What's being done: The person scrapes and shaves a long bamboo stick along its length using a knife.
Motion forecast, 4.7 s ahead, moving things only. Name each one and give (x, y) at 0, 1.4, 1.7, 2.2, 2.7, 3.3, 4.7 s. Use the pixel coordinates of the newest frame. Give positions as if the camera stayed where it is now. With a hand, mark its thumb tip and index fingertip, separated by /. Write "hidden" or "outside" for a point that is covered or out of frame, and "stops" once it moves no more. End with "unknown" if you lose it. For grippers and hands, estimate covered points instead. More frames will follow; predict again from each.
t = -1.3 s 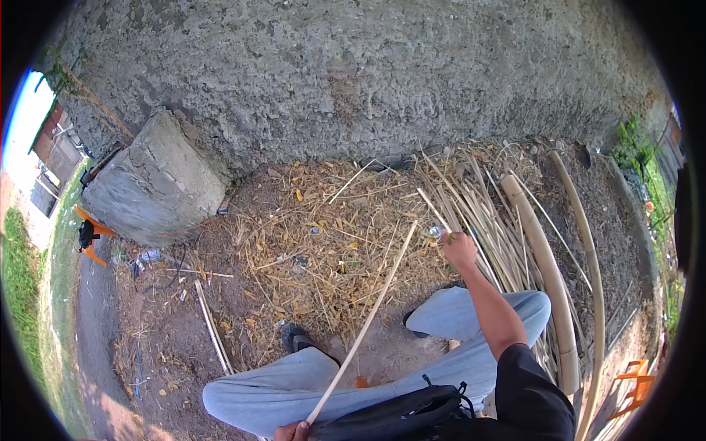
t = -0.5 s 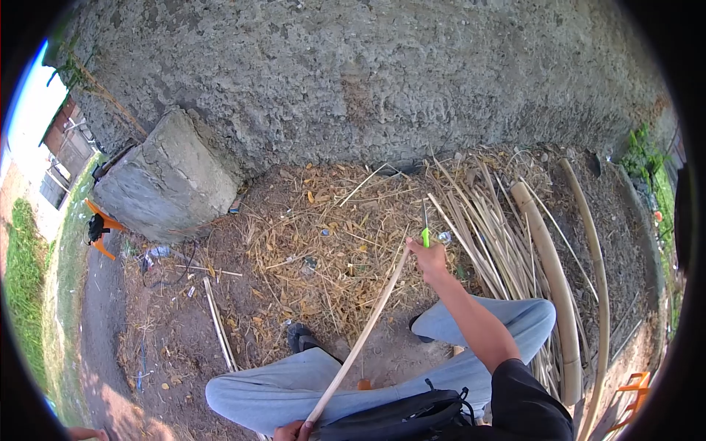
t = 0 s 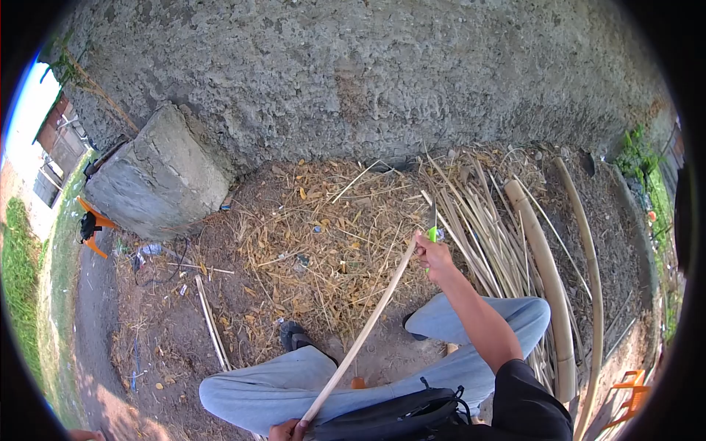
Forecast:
long flat bamboo strip: (357, 344) (359, 353) (359, 353) (348, 344) (358, 317) (398, 266) (424, 289)
knife with green handle: (432, 228) (421, 247) (426, 241) (442, 246) (403, 275) (495, 250) (511, 260)
left hand: (302, 422)/(306, 424) (306, 424)/(305, 422) (304, 424)/(305, 422) (306, 420)/(307, 419) (324, 382)/(320, 381) (285, 351)/(282, 352) (289, 316)/(285, 309)
right hand: (416, 233)/(418, 247) (425, 257)/(429, 257) (429, 250)/(436, 251) (434, 256)/(434, 265) (385, 288)/(387, 296) (474, 247)/(469, 259) (498, 260)/(490, 255)

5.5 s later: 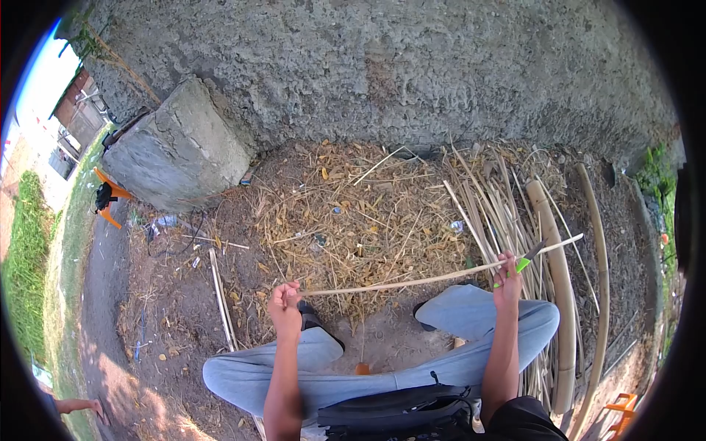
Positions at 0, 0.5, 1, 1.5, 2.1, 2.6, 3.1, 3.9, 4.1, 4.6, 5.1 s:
long flat bamboo strip: (441, 278) (456, 270) (456, 271) (418, 270) (395, 287) (377, 284) (358, 283) (355, 287) stops
knife with green handle: (527, 259) (532, 261) (532, 252) (503, 229) (464, 245) (417, 257) (370, 312) (454, 384) (459, 433) (475, 406) (396, 279)
left hand: (295, 288)/(295, 289) (269, 286)/(267, 284) (357, 312)/(353, 294) (298, 349)/(286, 336) (331, 350)/(329, 336) (347, 339)/(351, 341) (339, 335)/(347, 337) (341, 333)/(350, 337) stops
right hand: (514, 257)/(507, 251) (521, 256)/(515, 247) (522, 246)/(518, 237) (479, 230)/(467, 225) (435, 245)/(428, 249) (410, 265)/(406, 260) (370, 319)/(375, 309) (447, 406)/(444, 396) outside outside/(543, 380) (402, 290)/(407, 280)

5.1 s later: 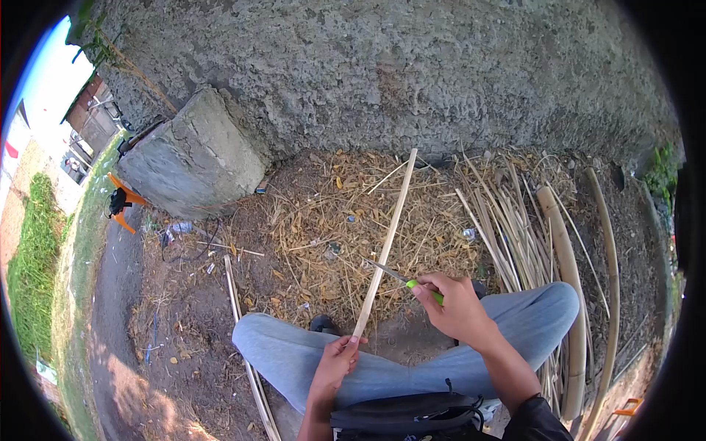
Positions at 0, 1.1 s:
knife with green handle: (409, 283) (388, 313)
right hand: (415, 293)/(419, 284) (393, 320)/(396, 312)

